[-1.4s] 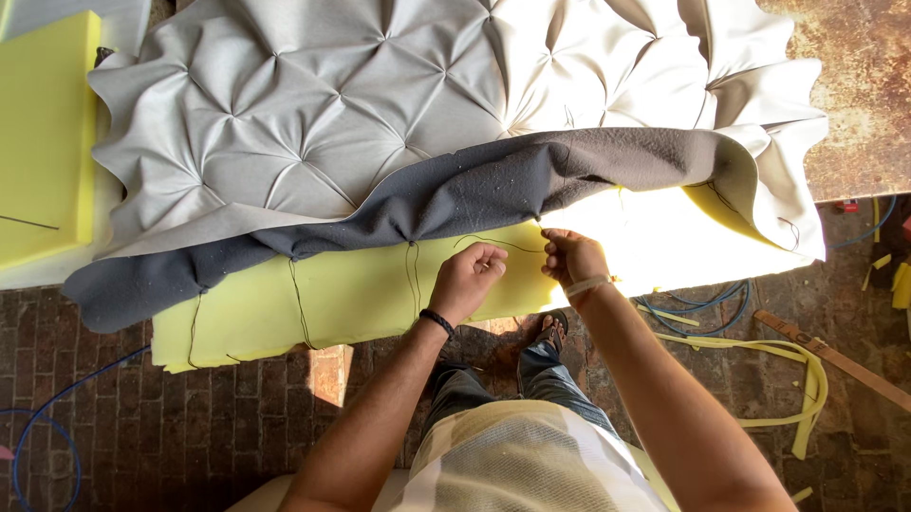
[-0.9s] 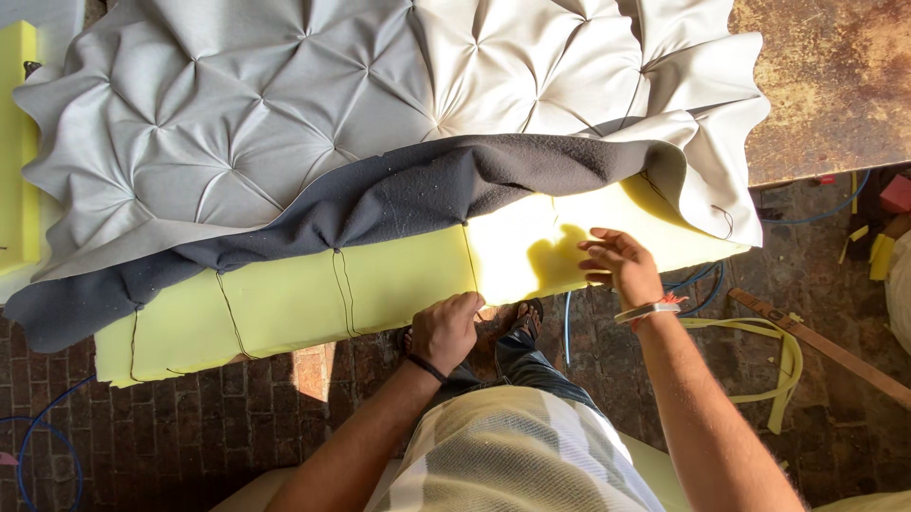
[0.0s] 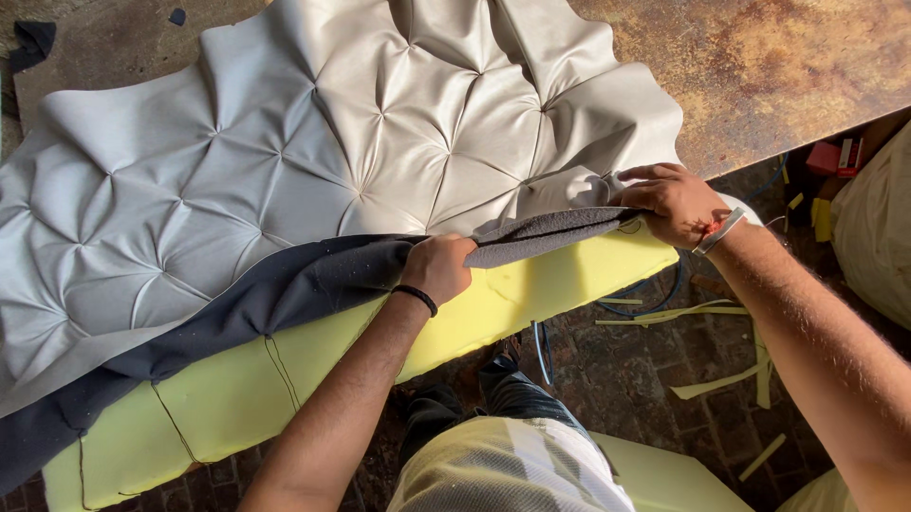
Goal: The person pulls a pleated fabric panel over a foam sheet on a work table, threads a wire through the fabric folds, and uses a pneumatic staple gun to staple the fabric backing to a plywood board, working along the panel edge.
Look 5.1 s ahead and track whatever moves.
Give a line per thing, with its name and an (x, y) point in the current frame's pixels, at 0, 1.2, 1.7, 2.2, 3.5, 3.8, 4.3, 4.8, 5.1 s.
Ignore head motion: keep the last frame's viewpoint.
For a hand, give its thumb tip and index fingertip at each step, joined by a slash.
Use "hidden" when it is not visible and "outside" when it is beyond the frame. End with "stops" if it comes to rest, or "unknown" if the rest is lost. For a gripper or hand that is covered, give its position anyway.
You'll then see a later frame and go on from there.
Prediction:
grey pleated fabric panel: (327, 199) (328, 189) (328, 198) (334, 185) (353, 167) (352, 165) (370, 162) stops
foam-covered plywood board: (363, 348) (363, 348) (363, 348) (363, 348) (363, 348) (363, 348) (386, 325) (425, 257) (378, 215)
left hand: (463, 258)/(475, 245) (470, 228)/(470, 235) (510, 234)/(512, 211) (584, 266)/(586, 224) (589, 222)/(588, 225) (605, 221)/(585, 175) (492, 357)/(517, 301) (471, 290)/(504, 232) (452, 255)/(498, 160)
right hand: (636, 203)/(615, 199) (486, 235)/(506, 220) (536, 344)/(533, 335) (524, 357)/(521, 347) (687, 371)/(670, 384) (654, 368)/(673, 366) (577, 321)/(572, 317) (471, 289)/(470, 258) (380, 275)/(367, 232)

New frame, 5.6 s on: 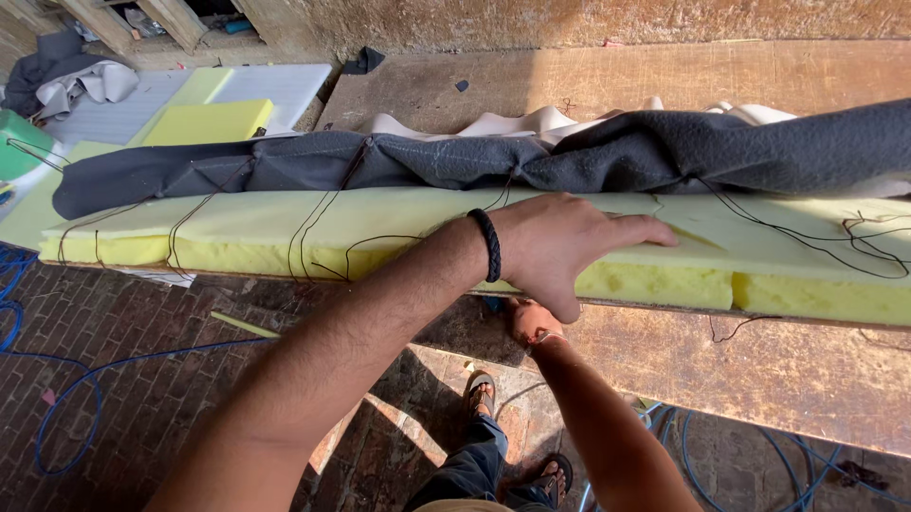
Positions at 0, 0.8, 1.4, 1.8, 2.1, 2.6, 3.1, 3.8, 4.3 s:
foam-covered plywood board: (470, 235) (500, 395) (487, 390) (510, 427) stops
long metal upholstery needle: (37, 155) (37, 155) (37, 155) (37, 155) (37, 155) (37, 155) (37, 155) (102, 219) (298, 459)
left hand: (559, 306)/(669, 236) (564, 465)/(614, 440) (557, 465)/(580, 443) (389, 382)/(387, 365) (263, 401)/(268, 392) (246, 361)/(252, 355) (181, 247)/(167, 244) (216, 244)/(218, 244) (284, 406)/(293, 402)
right hand: (493, 307)/(502, 273) outside (694, 414)/(690, 413) (487, 363)/(485, 360) (361, 359)/(360, 357) (313, 324)/(315, 325) (249, 282)/(253, 281) (245, 336)/(259, 329) (333, 443)/(338, 444)

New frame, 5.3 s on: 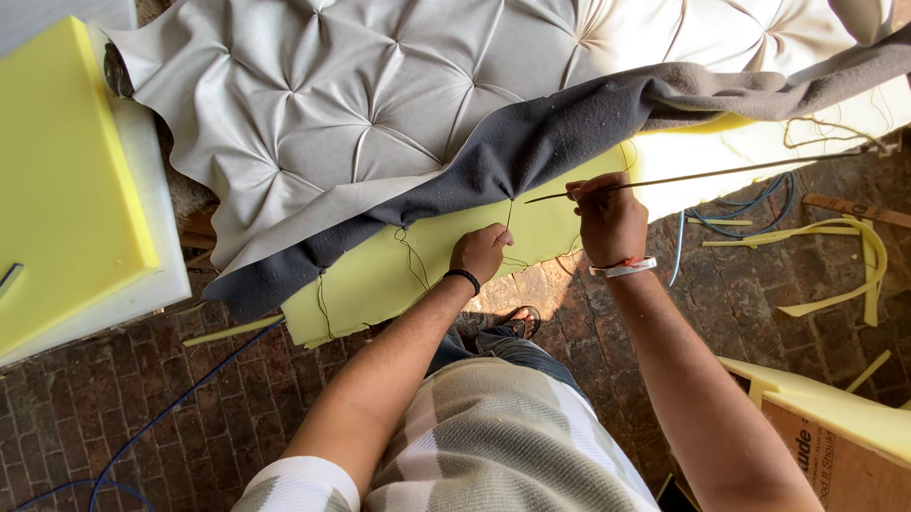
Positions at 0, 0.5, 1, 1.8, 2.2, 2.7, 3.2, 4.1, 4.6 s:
long metal upholstery needle: (697, 175) (615, 185) (579, 216) (526, 201) (521, 207) (517, 205) (517, 205) (539, 269) (709, 346)
left hand: (513, 228)/(512, 236) (526, 234)/(526, 243) (537, 250)/(539, 259) (507, 228)/(504, 231) (516, 271)/(515, 270) (498, 253)/(496, 252) (527, 287)/(536, 301) (462, 286)/(462, 265) (428, 240)/(410, 227)
right hand: (579, 187)/(587, 188) (551, 192)/(554, 196) (569, 209)/(567, 214) (553, 204)/(553, 208) (554, 247)/(544, 247) (527, 254)/(538, 248) (525, 336)/(526, 340) (540, 279)/(537, 278) (676, 322)/(684, 325)

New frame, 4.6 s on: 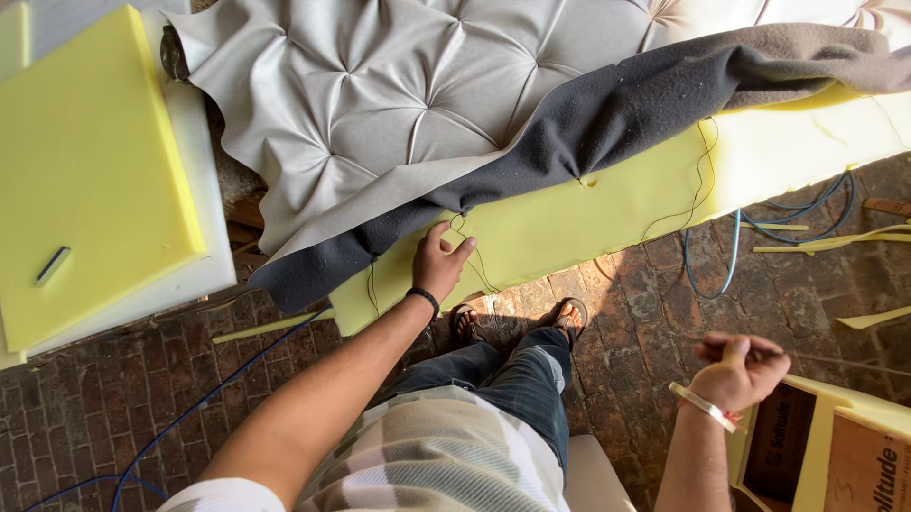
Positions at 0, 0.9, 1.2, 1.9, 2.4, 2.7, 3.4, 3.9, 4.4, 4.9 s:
long metal upholstery needle: (797, 356) (487, 233) (481, 225) hidden hidden hidden (476, 235) (476, 235) (465, 232) (442, 265)
left hand: (472, 237)/(452, 224) (465, 254)/(475, 265) (460, 238)/(457, 230) (507, 235)/(506, 230) (503, 237)/(505, 230) (491, 238)/(490, 225) (453, 274)/(456, 269) (473, 281)/(485, 286) (433, 292)/(441, 295) (387, 289)/(386, 282)
right hand: (747, 330)/(756, 333) (490, 220)/(496, 216) (493, 223)/(496, 211) (539, 250)/(540, 236) (553, 250)/(556, 248) (506, 244)/(487, 241) (510, 283)/(516, 277) (521, 349)/(516, 345) (452, 233)/(455, 225) (566, 365)/(564, 365)

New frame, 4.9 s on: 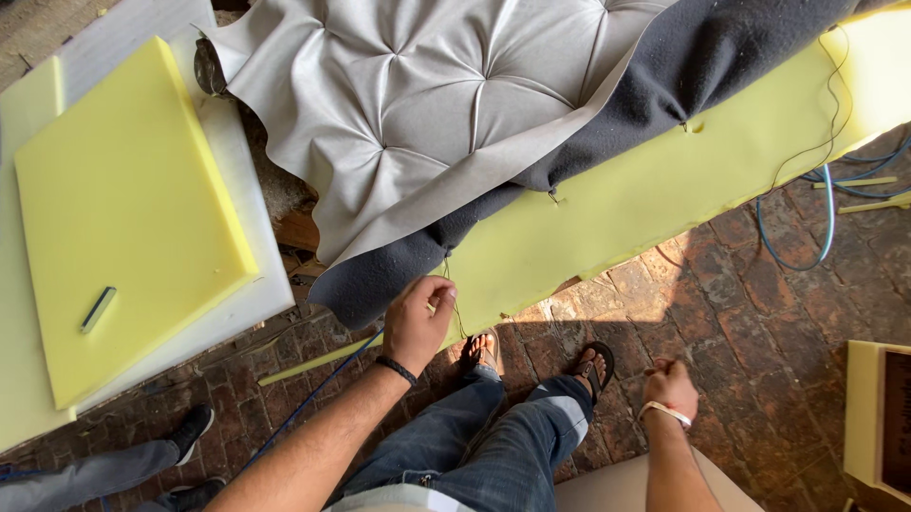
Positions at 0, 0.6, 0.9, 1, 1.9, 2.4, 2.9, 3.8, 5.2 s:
long metal upholstery needle: (547, 234) (551, 322) (517, 341) (530, 348) (458, 323) (442, 315) (376, 315) (429, 291) hidden
left hand: (454, 292)/(450, 285) (471, 257)/(468, 262) (472, 254)/(474, 261) (475, 255)/(476, 262) (480, 268)/(479, 272) (481, 272)/(479, 275) (481, 274)/(478, 276) (476, 272)/(474, 267) (498, 283)/(506, 278)
right hand: (659, 359)/(654, 360) (730, 271)/(712, 269) (690, 261)/(683, 269) (698, 262)/(689, 271) (624, 231)/(623, 244) (608, 229)/(604, 240) (525, 220)/(527, 229) (505, 268)/(502, 259) (515, 260)/(513, 260)

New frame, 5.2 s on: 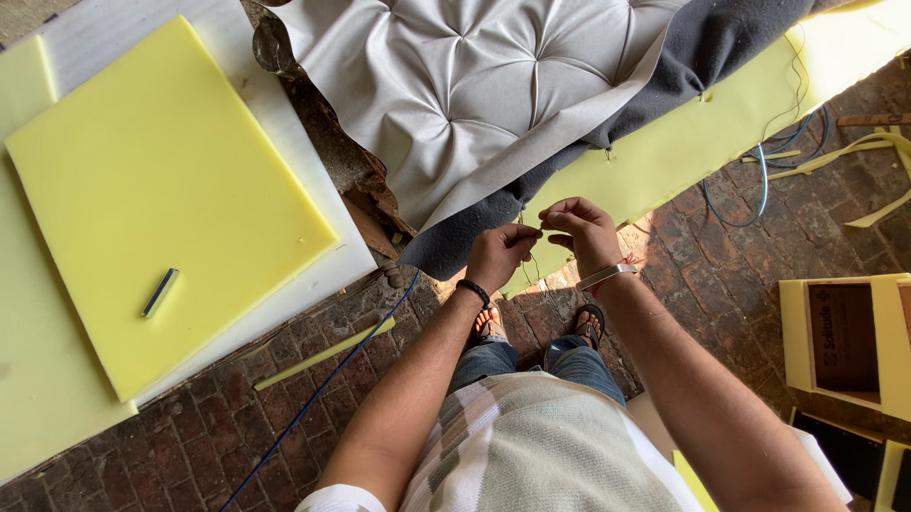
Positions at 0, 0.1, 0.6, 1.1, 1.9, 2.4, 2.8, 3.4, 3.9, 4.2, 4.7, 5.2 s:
left hand: (533, 239)/(537, 235) (532, 239)/(537, 235) (531, 230)/(533, 229) (522, 230)/(527, 227) (529, 230)/(534, 227) (525, 223)/(530, 218) (509, 235)/(518, 228) (490, 261)/(503, 259) (503, 273)/(509, 269) (526, 264)/(537, 265) (496, 269)/(506, 274) (500, 273)/(507, 280)
right hand: (554, 213)/(551, 213) (558, 206)/(558, 206) (527, 219)/(529, 215) (545, 231)/(547, 233) (556, 218)/(545, 226) (574, 200)/(560, 210) (535, 217)/(526, 197) (525, 246)/(518, 206) (571, 277)/(570, 278) (549, 329)/(549, 334) (482, 249)/(484, 236) (615, 295)/(614, 291)

